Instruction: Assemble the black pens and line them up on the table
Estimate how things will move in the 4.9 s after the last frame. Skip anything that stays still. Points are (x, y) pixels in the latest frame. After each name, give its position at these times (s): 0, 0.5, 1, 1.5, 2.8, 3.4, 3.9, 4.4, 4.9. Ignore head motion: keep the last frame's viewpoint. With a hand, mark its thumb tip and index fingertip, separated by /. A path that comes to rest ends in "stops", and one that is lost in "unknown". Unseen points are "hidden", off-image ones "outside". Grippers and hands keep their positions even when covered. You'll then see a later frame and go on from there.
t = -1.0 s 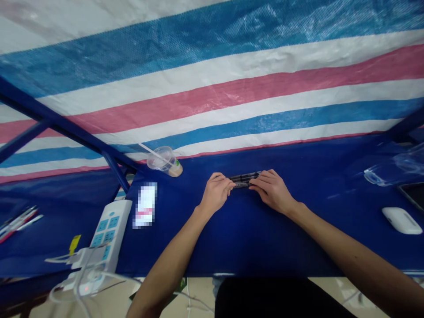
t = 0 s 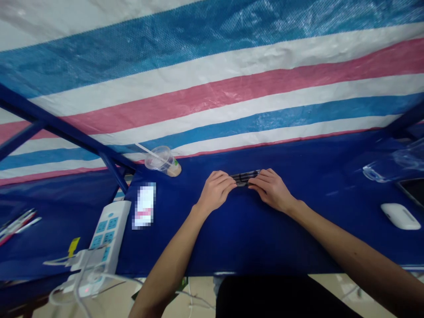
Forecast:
left hand: (237, 186)/(239, 183) (243, 191)/(243, 182) (245, 194)/(246, 183) (243, 190)/(240, 188) (235, 183)/(234, 180) (236, 184)/(237, 180) (242, 190)/(243, 185) (245, 192)/(245, 188) (243, 189)/(241, 183)
right hand: (250, 186)/(247, 185) (249, 188)/(245, 186) (250, 189)/(244, 187) (254, 188)/(241, 186) (258, 177)/(253, 176) (257, 179)/(250, 177) (251, 187)/(245, 184) (249, 190)/(243, 188) (249, 188)/(247, 186)

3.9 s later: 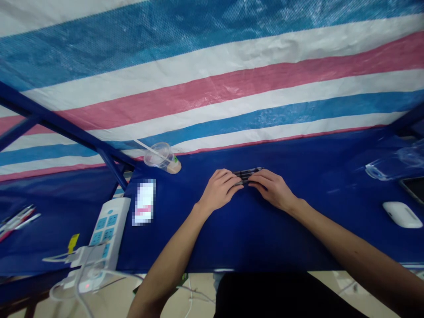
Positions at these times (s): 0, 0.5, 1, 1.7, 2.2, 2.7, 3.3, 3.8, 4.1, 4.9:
left hand: (243, 187)/(243, 182) (246, 190)/(245, 186) (243, 186)/(241, 181) (240, 182)/(238, 181) (234, 180)/(238, 179) (239, 184)/(241, 182) stops

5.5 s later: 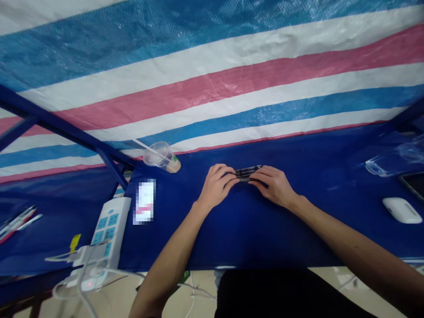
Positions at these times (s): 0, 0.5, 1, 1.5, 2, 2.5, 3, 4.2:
left hand: (239, 180)/(238, 179) (240, 182)/(239, 182) (241, 181)/(239, 183) (239, 181)/(237, 181) (233, 176)/(232, 177) (235, 177)/(235, 178) (233, 173)/(231, 173) (227, 169)/(229, 168)
right hand: (250, 182)/(248, 181) (250, 182)/(249, 181) (251, 182)/(249, 182) (248, 184)/(250, 180) (275, 154)/(253, 169) (272, 156)/(261, 171) (271, 158)/(256, 170) (256, 161)/(255, 163)

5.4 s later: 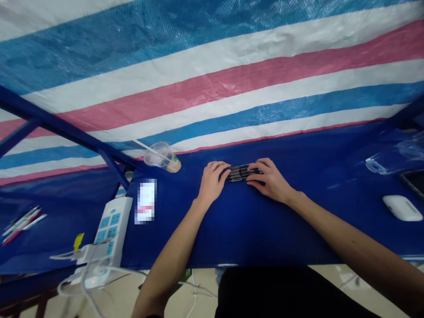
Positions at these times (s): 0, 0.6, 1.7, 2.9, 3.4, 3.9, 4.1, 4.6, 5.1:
left hand: (230, 170)/(232, 167) (238, 180)/(239, 179) (241, 186)/(241, 184) stops
right hand: (249, 181)/(246, 182) (248, 183)/(247, 182) (266, 169)/(254, 175) (278, 172)/(278, 182) (272, 167)/(265, 179) (273, 162)/(263, 154) (275, 167)/(262, 162) (276, 165)/(274, 147) (272, 159)/(274, 148)

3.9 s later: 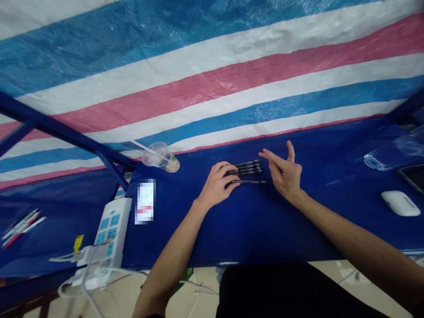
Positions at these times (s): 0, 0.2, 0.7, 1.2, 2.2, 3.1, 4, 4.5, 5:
left hand: (240, 183)/(241, 180) (240, 183)/(240, 181) (240, 183)/(241, 181) (240, 183)/(241, 181) (240, 183)/(241, 180) (239, 181)/(239, 177) (236, 177)/(235, 180) (235, 176)/(231, 186) (241, 183)/(237, 175)
right hand: (271, 160)/(261, 152) (274, 165)/(260, 160) (275, 163)/(272, 145) (270, 157)/(272, 147) (276, 165)/(268, 156) (247, 182)/(244, 176) (249, 179)/(245, 178) (250, 180)/(246, 179) (251, 179)/(241, 174)

